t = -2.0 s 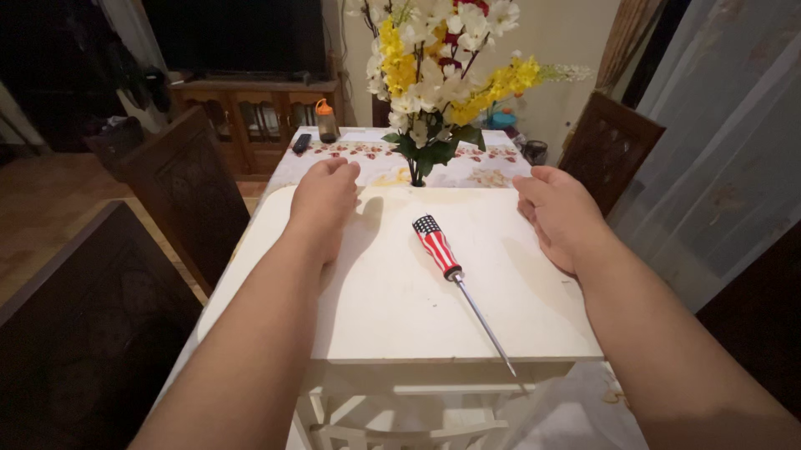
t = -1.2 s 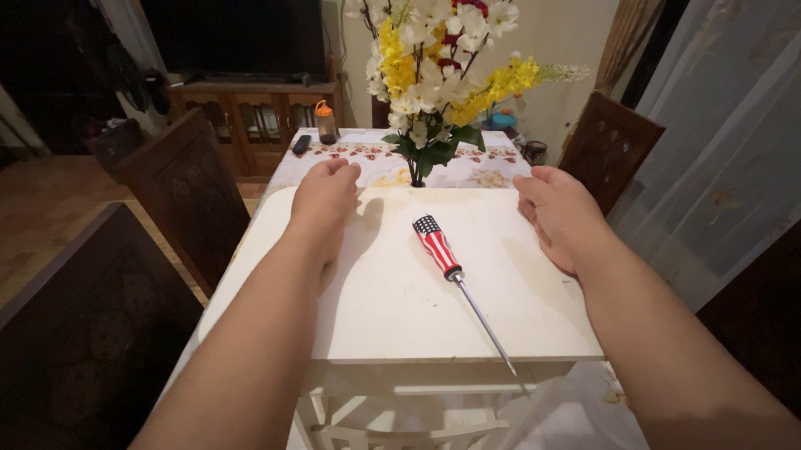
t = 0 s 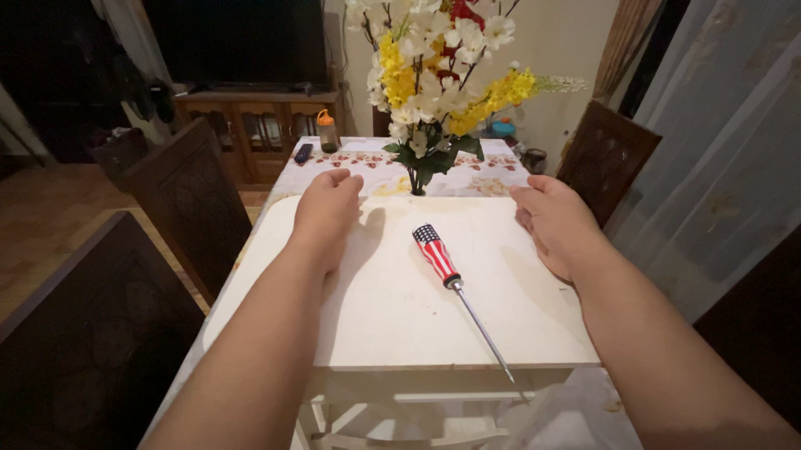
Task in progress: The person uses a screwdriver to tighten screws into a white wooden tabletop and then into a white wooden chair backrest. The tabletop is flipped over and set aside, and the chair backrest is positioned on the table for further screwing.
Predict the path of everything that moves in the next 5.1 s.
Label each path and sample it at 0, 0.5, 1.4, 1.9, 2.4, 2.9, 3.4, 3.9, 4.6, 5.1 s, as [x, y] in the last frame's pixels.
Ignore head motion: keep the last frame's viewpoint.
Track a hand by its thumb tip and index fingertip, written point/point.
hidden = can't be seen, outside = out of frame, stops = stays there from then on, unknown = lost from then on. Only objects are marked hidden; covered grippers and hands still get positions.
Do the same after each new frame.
screwdriver with American flag handle: [451, 279] [451, 279] [392, 245] [330, 154] [326, 175] [299, 174] [314, 172] [303, 173] [302, 176] [300, 181]
left hand: [359, 178]/[350, 173] [369, 191]/[351, 180] [292, 270]/[266, 224] [290, 266]/[302, 265] [298, 258]/[301, 233] [307, 246]/[300, 246] [307, 249]/[304, 242] [311, 249]/[306, 244] stops
right hand: [514, 189]/[523, 181] [474, 225]/[487, 206] [376, 260]/[398, 259] [317, 128]/[322, 105] [313, 155]/[315, 129] [283, 145]/[275, 72] [280, 139]/[325, 112] [283, 129]/[271, 110] [282, 142]/[272, 115] [253, 134]/[326, 127]

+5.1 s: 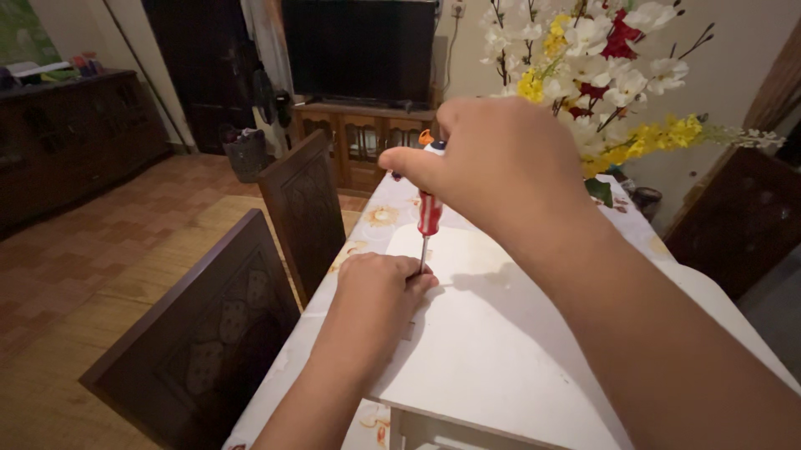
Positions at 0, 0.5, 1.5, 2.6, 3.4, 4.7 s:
left hand: [434, 278]/[424, 278] [432, 281]/[422, 279] [433, 284]/[422, 284] [426, 288]/[413, 295] [426, 284]/[413, 295] [429, 270]/[412, 288]
right hand: [405, 172]/[471, 169] [436, 182]/[421, 157] [438, 193]/[389, 174] [414, 179]/[458, 178] [435, 190]/[468, 190] [407, 171]/[407, 123]

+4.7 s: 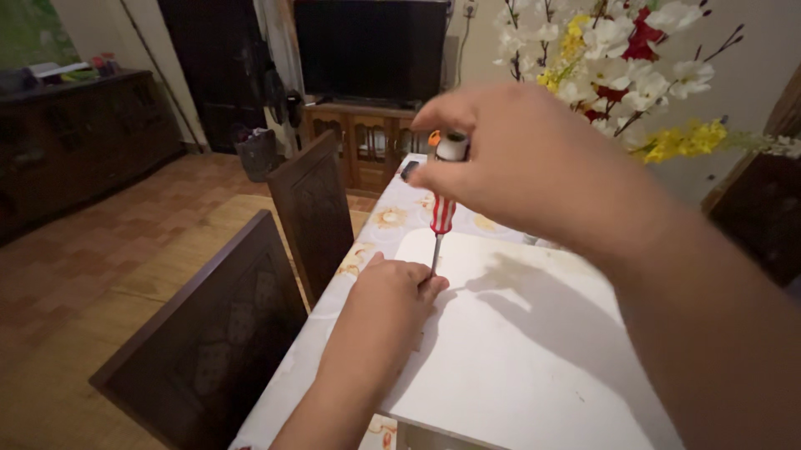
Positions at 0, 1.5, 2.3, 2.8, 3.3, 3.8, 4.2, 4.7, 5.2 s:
screwdriver with American flag handle: [443, 211] [458, 213] [459, 218] [442, 225] [456, 219] [465, 213] [453, 217] [456, 216] [448, 218]
right hand: [426, 179]/[425, 129] [437, 162]/[484, 151] [447, 166]/[508, 182] [410, 157]/[430, 114] [470, 190]/[433, 169] [458, 154]/[508, 171] [469, 178]/[424, 156] [449, 172]/[496, 159] [430, 164]/[421, 130]

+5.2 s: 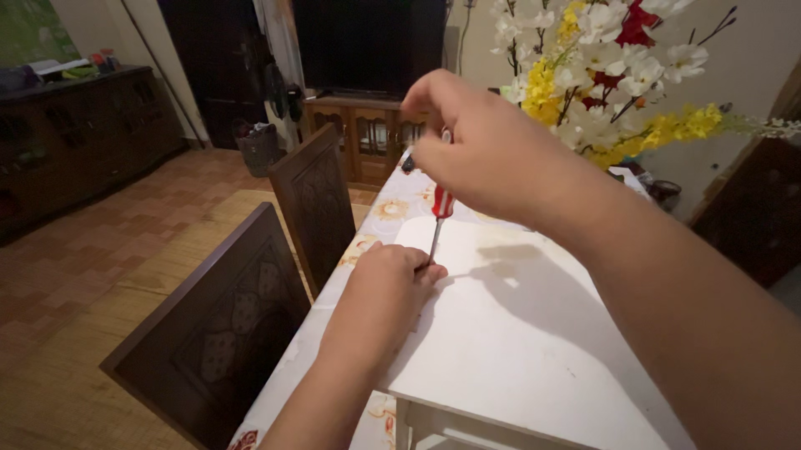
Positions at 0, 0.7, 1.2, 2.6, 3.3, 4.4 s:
right hand: [424, 148]/[415, 114] [437, 166]/[421, 142] [426, 154]/[444, 105] [447, 139]/[483, 126] [435, 135]/[480, 126] [436, 153]/[434, 155]

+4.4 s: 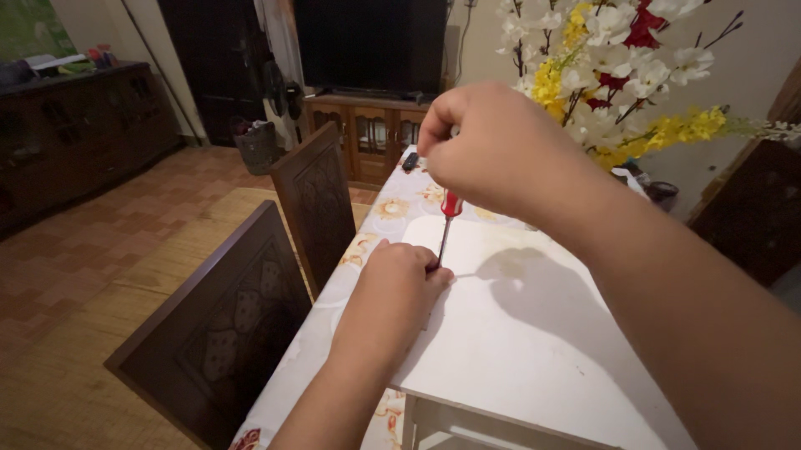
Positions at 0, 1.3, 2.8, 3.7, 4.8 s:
right hand: [440, 155]/[438, 157] [457, 148]/[459, 108] [454, 130]/[453, 102] [454, 124]/[473, 79] [448, 140]/[442, 121]

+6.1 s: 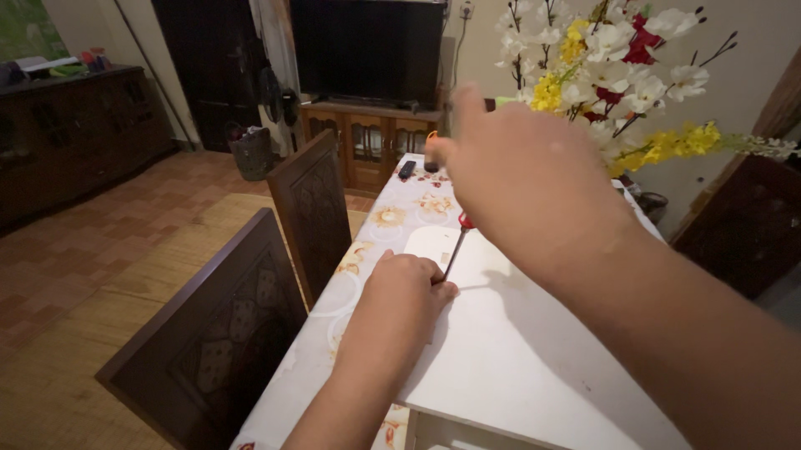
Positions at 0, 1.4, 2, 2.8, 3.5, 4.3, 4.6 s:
screwdriver with American flag handle: [466, 221] [459, 222] [469, 226] [485, 221] [532, 256] [533, 245] [444, 315]
left hand: [453, 285]/[438, 294] [454, 286]/[440, 296] [456, 289]/[441, 292] [456, 286]/[443, 292] [446, 287]/[435, 289] [422, 271]/[421, 270] [349, 326]/[358, 332]
right hand: [438, 159]/[483, 135] [410, 173]/[419, 115] [472, 212]/[409, 159] [521, 207]/[474, 193] [589, 259]/[563, 252] [548, 271]/[550, 248] [435, 350]/[445, 335]

